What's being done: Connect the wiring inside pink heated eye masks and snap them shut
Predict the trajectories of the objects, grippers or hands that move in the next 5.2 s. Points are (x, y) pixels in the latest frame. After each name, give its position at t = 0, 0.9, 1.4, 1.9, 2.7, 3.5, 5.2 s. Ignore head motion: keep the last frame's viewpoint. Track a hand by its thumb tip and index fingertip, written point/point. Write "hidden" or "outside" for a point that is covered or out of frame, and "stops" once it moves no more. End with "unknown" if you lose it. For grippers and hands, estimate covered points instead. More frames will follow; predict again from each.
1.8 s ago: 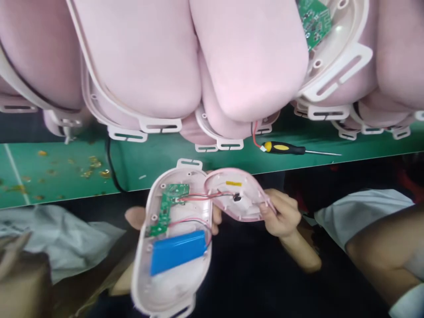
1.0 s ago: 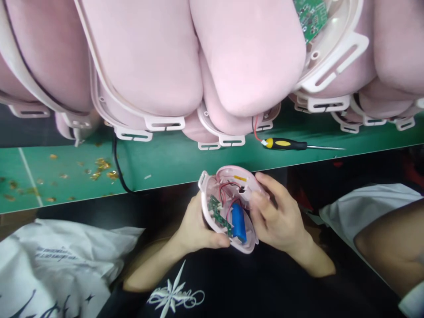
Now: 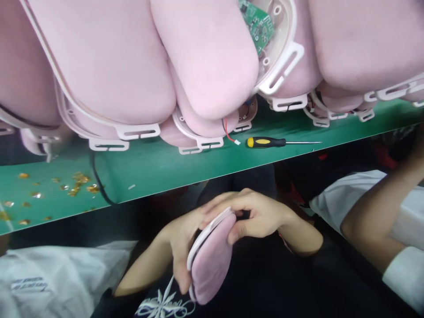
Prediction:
pink heated eye mask: (211, 256) (220, 206) (226, 207) (225, 211) (228, 209) (215, 231) (229, 217)
left hand: (189, 286)/(240, 219) (207, 231)/(219, 179) (240, 245)/(220, 173) (234, 261)/(226, 175) (239, 259)/(225, 176) (219, 259)/(216, 177) (194, 211)/(200, 189)
right hand: (223, 249)/(203, 221) (230, 215)/(218, 194) (225, 241)/(227, 171) (219, 233)/(224, 172) (222, 235)/(234, 173) (233, 227)/(219, 194) (247, 209)/(261, 178)

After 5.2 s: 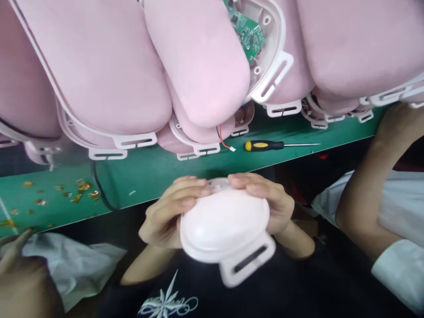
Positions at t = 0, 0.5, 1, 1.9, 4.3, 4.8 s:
pink heated eye mask: (225, 225) (197, 227) (199, 177) (212, 176) outside outside
left hand: (191, 219)/(196, 197) (206, 248)/(192, 230) unknown
right hand: (243, 216)/(254, 187) (218, 241)/(213, 219) (221, 187)/(214, 180) (214, 184)/(214, 175) unknown

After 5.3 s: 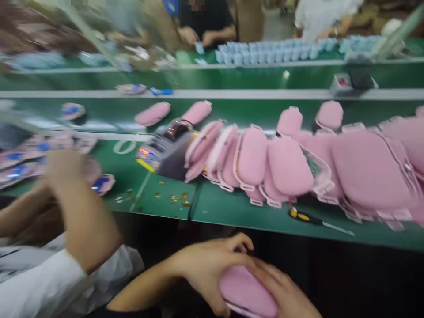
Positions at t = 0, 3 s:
pink heated eye mask: (247, 292) (221, 277)
right hand: outside/(243, 269) (234, 228)/(228, 230)

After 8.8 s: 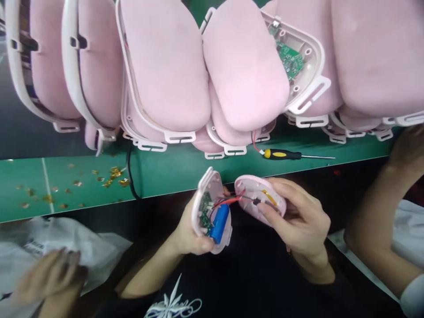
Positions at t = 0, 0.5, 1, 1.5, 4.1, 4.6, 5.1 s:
pink heated eye mask: (229, 208) (231, 210) (233, 209) (231, 209) (249, 218) (228, 188) (216, 171)
left hand: (219, 246)/(227, 186) (231, 242)/(227, 183) (236, 236)/(231, 181) (237, 235)/(232, 187) unknown
right hand: (254, 207)/(260, 183) (249, 198)/(240, 180) (239, 198)/(236, 176) (238, 201)/(226, 187) (259, 216)/(278, 189) unknown

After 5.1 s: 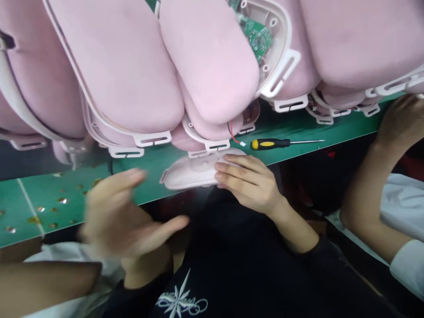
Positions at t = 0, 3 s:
pink heated eye mask: (202, 170) (174, 227)
left hand: (186, 202)/(170, 186) (200, 226)/(167, 181)
right hand: (222, 185)/(213, 179) (204, 279)/(196, 254)

